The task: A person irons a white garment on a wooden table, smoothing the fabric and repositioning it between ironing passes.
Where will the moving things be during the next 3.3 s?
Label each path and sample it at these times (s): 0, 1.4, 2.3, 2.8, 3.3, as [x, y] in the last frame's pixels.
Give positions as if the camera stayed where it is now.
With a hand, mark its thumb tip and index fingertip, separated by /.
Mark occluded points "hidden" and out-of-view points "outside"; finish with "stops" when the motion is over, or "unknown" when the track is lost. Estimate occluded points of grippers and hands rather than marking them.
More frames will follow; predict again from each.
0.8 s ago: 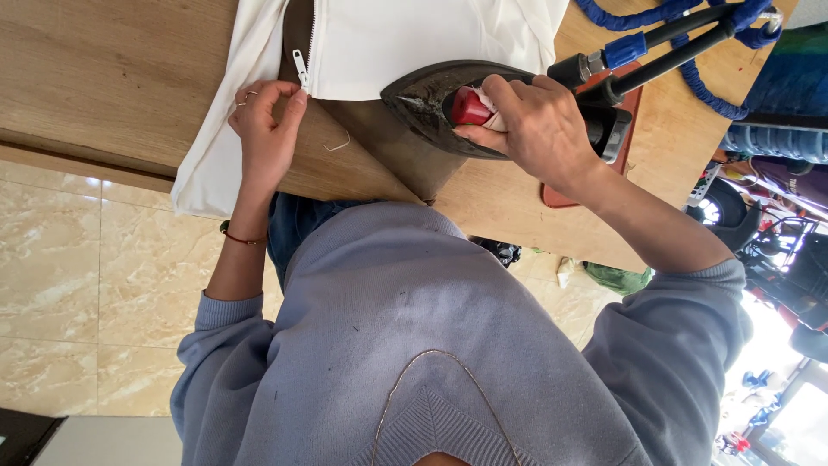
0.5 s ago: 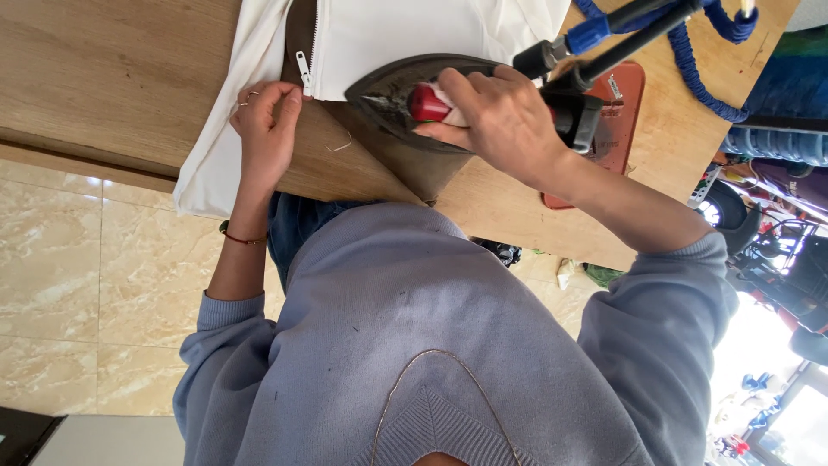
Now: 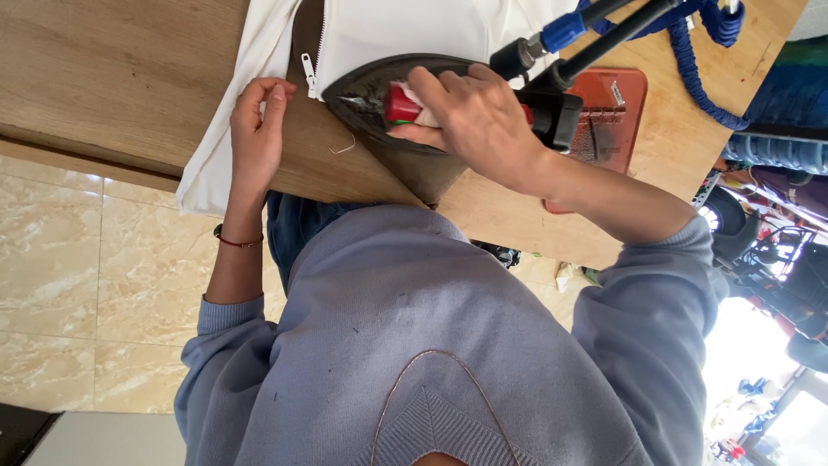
black steam iron with red handle: [435, 104] [443, 106] [527, 120] [563, 160] [607, 173]
left hand: [279, 88]/[292, 91] [245, 85]/[254, 86] [198, 95]/[207, 94] [377, 131]/[370, 87] [377, 153]/[366, 103]
right hand: [390, 135]/[430, 96] [392, 130]/[435, 97] [498, 141]/[538, 110] [559, 174]/[579, 150] [616, 165]/[629, 158]

